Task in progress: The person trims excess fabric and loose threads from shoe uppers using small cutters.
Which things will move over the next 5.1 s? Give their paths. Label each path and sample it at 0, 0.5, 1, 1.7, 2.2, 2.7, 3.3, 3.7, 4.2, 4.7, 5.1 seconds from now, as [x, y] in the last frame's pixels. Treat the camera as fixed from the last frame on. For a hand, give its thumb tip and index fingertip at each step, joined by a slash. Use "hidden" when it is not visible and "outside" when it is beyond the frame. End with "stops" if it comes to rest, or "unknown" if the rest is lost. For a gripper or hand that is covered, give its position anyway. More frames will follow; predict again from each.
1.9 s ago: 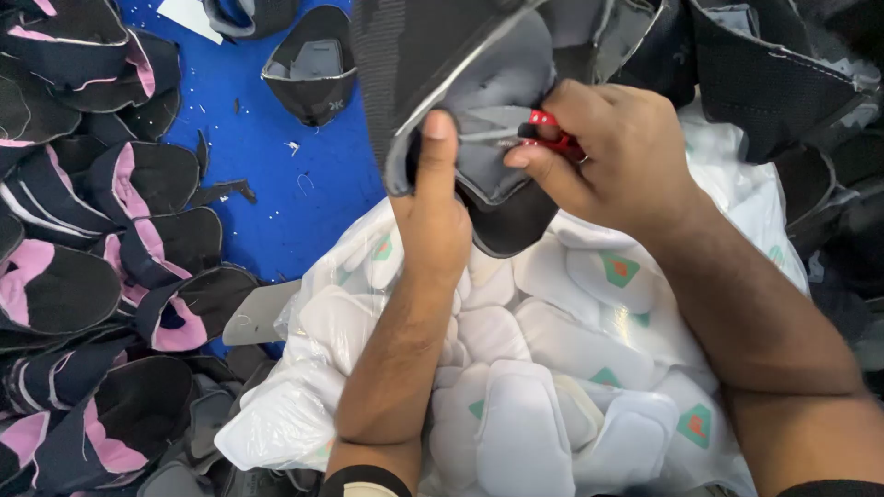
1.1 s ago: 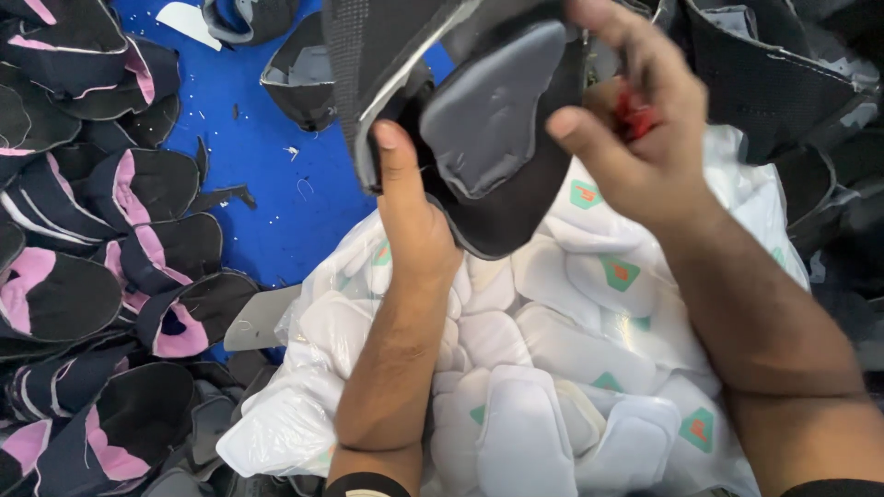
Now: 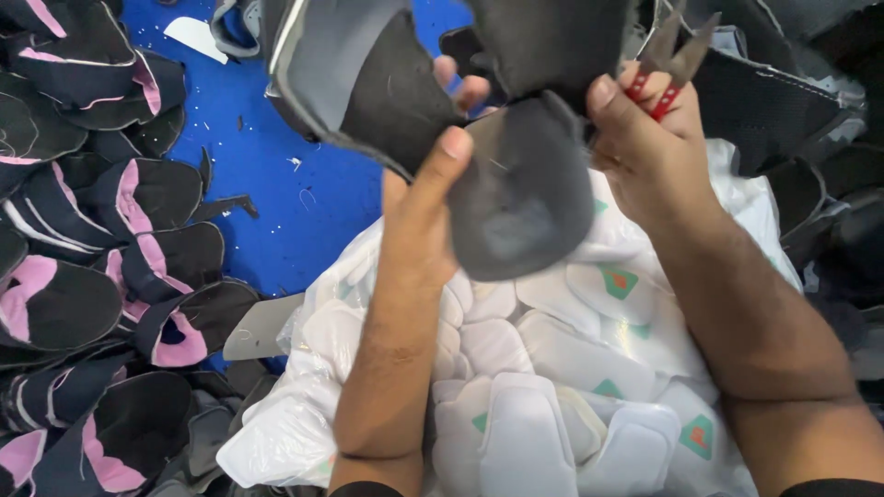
red thread snips: [666, 72] [660, 60] [528, 130] [535, 128] [551, 121] [547, 120] [544, 132] [573, 89] [550, 118] [533, 151] [543, 146]
black and grey knit shoe upper: [463, 97] [352, 95] [280, 127] [303, 120] [308, 120] [310, 120] [351, 106] [332, 105] [312, 108] [459, 94] [473, 97]
left hand: [457, 139]/[442, 67] [433, 133]/[383, 79] [404, 139]/[344, 106] [436, 138]/[384, 95] [445, 133]/[389, 95] [467, 142]/[384, 90] [484, 157]/[412, 87] [468, 163]/[398, 89] [454, 159]/[386, 89] [446, 159]/[406, 94] [442, 157]/[406, 90]
right hand: [605, 85]/[619, 126] [715, 35]/[636, 99] [514, 163]/[544, 126] [518, 147]/[548, 152] [532, 149]/[569, 126] [524, 149]/[571, 128] [520, 165]/[567, 145] [561, 114]/[581, 133] [527, 145]/[570, 121] [518, 182]/[564, 154] [526, 175]/[574, 143]

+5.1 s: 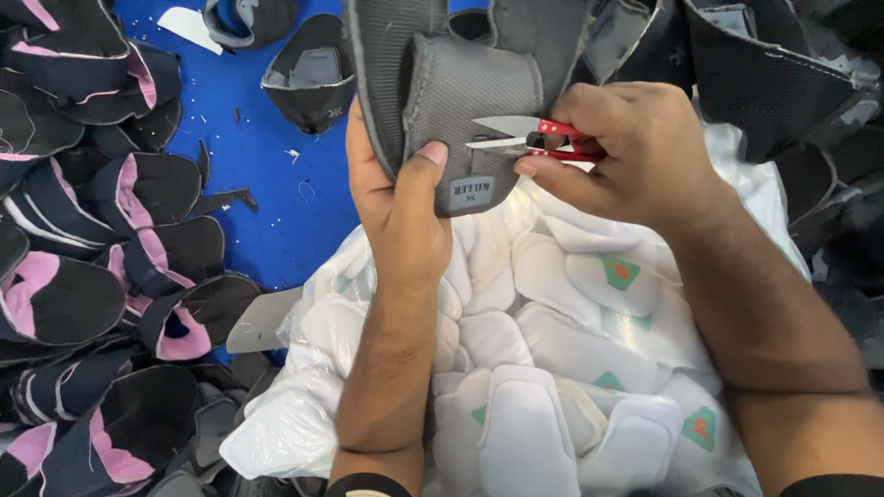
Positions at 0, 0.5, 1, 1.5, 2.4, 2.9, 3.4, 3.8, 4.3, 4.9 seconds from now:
red thread snips: [536, 139] [553, 115] [518, 146] [610, 55] [584, 55] [631, 65] [771, 59] [717, 50] [616, 100] [598, 124]
black and grey knit shoe upper: [463, 90] [430, 80] [441, 81] [425, 78] [457, 93] [511, 45] outside [603, 17] [462, 36] [474, 44]
plastic bag of white shoe tongues: [536, 345] [536, 345] [536, 345] [536, 345] [536, 345] [536, 345] [551, 330] [554, 326] [518, 313] [518, 313]
left hand: [433, 152]/[394, 84] [414, 157]/[363, 88] [432, 165]/[368, 99] [416, 168]/[350, 102] [459, 166]/[441, 91] [423, 157]/[456, 133] [500, 160]/[511, 153] [491, 158]/[475, 177] [409, 116]/[431, 63] [402, 91]/[443, 60]
right hand: [518, 169]/[567, 136] [538, 149]/[583, 144] [498, 181]/[559, 157] [628, 86]/[605, 131] [568, 64]/[569, 110] [567, 88]/[532, 67] [689, 79]/[630, 57] [645, 66]/[613, 76] [538, 136]/[511, 83] [532, 145]/[517, 103]

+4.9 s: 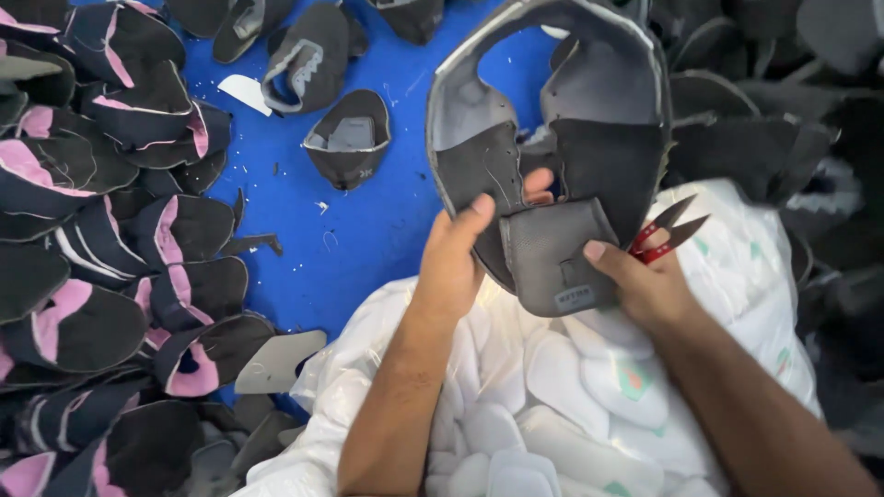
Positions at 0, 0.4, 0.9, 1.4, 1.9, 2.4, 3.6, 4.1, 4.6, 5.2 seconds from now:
red thread snips: [658, 237] [640, 272] [722, 223] [709, 239] [717, 234] [757, 213] [694, 228] [688, 259] [711, 269] [701, 238]
black and grey knit shoe upper: [550, 159] [529, 174] [611, 164] [602, 165] [604, 168] [641, 159] [563, 183] [599, 159] [496, 170] [498, 166]
left hand: [485, 197]/[521, 170] [507, 221]/[504, 202] [516, 230]/[460, 163] [471, 229]/[481, 180] [502, 208]/[511, 218] [417, 174]/[411, 139] [550, 235]/[549, 211] [594, 300]/[527, 175] [494, 242]/[491, 206] [457, 209]/[461, 181]
right hand: [592, 248]/[579, 207] [586, 278]/[579, 267] [647, 240]/[624, 194] [634, 256]/[623, 207] [639, 251]/[630, 198] [678, 222]/[647, 191] [623, 228]/[617, 198] [636, 239]/[648, 200] [661, 263]/[641, 246] [658, 240]/[668, 216]

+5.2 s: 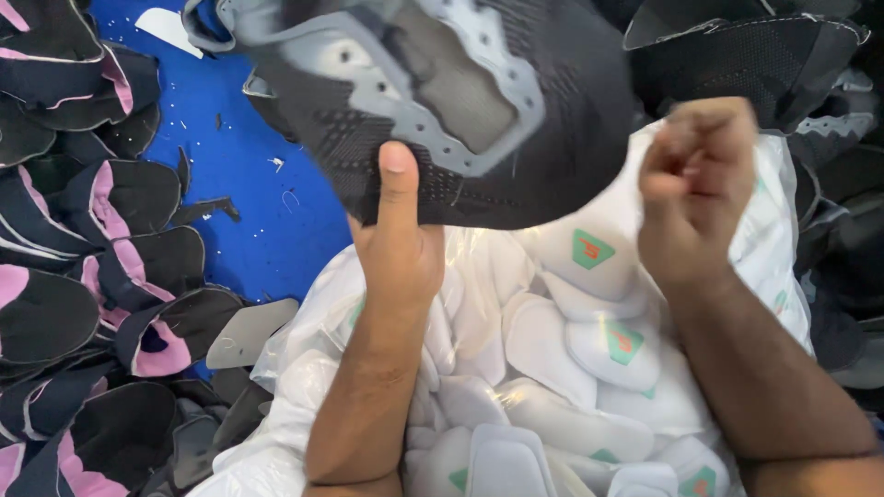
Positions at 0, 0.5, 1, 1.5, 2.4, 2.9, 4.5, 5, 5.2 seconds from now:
red thread snips: [695, 168] [592, 184] [623, 183] [579, 194] [689, 192] [739, 134] [819, 106] [839, 47] [840, 38]
black and grey knit shoe upper: [442, 97] [462, 117] [452, 109] [448, 103] [446, 101] [546, 134] hidden hidden hidden
left hand: [393, 157]/[402, 121] [422, 175]/[404, 122] [415, 165]/[396, 120] [499, 186]/[490, 163] [476, 194]/[461, 159] [454, 186]/[448, 112] [378, 125]/[380, 95] [376, 120]/[381, 101] [383, 123]/[388, 106]
right hand: [641, 176]/[655, 143] [560, 207]/[606, 190] [597, 199]/[618, 198] [551, 221]/[593, 201] [623, 195]/[642, 152] [668, 154]/[633, 91] outside [822, 33]/[809, 63] [815, 30]/[797, 75]

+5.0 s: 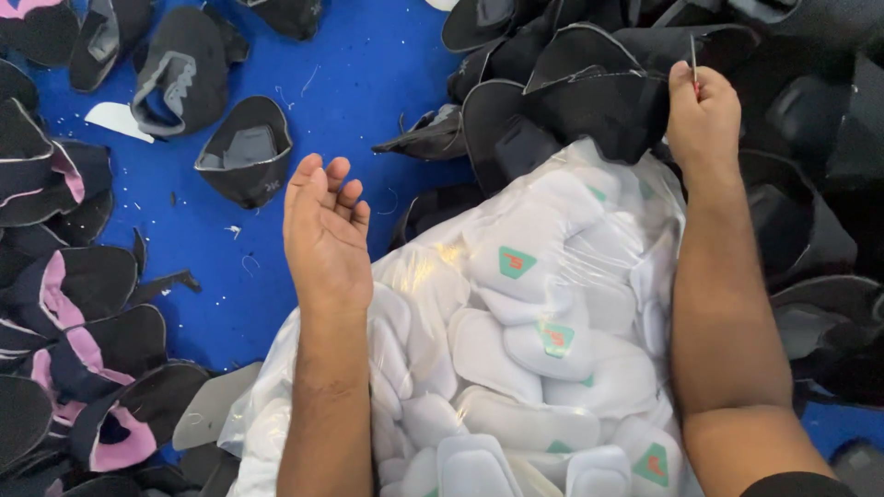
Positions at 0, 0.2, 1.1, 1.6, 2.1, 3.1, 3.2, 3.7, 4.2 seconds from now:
red thread snips: [695, 76] [690, 70] [718, 291] hidden hidden hidden hidden hidden [542, 110]
black and grey knit shoe upper: [601, 108] [601, 108] [555, 292] [565, 260] [572, 244] [512, 164] [553, 173] [400, 181] [376, 157]
left hand: [311, 176]/[315, 158] [318, 177]/[322, 162] [443, 251]/[485, 215] [490, 272]/[488, 248] [485, 268]/[477, 232] [528, 265]/[519, 225] [551, 289]/[541, 248] [461, 249]/[446, 204] [421, 213]/[404, 177]
right hand: [679, 67]/[676, 90] [670, 65]/[667, 101] [675, 332]/[656, 313] [756, 211]/[700, 251] [643, 148]/[618, 149] [570, 118]/[566, 99] [555, 102]/[553, 87] [505, 113]/[509, 99] [519, 122]/[501, 123]

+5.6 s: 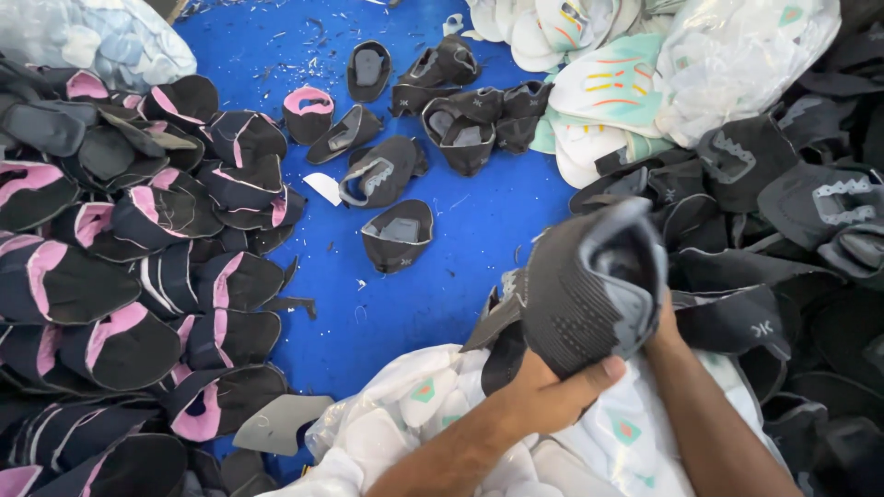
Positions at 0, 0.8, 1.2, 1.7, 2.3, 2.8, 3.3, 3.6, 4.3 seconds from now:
red thread snips: hidden [629, 276] [704, 283] [640, 299] [594, 317] [584, 326] [594, 328] hidden hidden
black and grey knit shoe upper: [594, 290] [487, 277] [448, 269] [513, 246] [482, 256] [500, 252] [516, 266] [570, 308] [564, 306]
dark grey shoe upper with grey eyelet trim: [504, 329] [629, 397] [557, 334] [557, 334] [557, 334] [557, 334] hidden hidden hidden
left hand: [624, 371]/[622, 346] [448, 273]/[466, 252] [427, 275]/[441, 254] [509, 300]/[522, 281] [481, 292]/[503, 276] [511, 318]/[514, 289] [499, 302]/[499, 274] [522, 325]/[533, 301] [503, 310]/[525, 281]
right hand: [639, 268]/[631, 269] [637, 274]/[603, 287] [702, 265]/[665, 257] [619, 304]/[608, 292] [599, 320]/[605, 324] [575, 332]/[595, 340] [572, 337]/[584, 336] [580, 339]/[573, 318] [597, 339]/[591, 325]

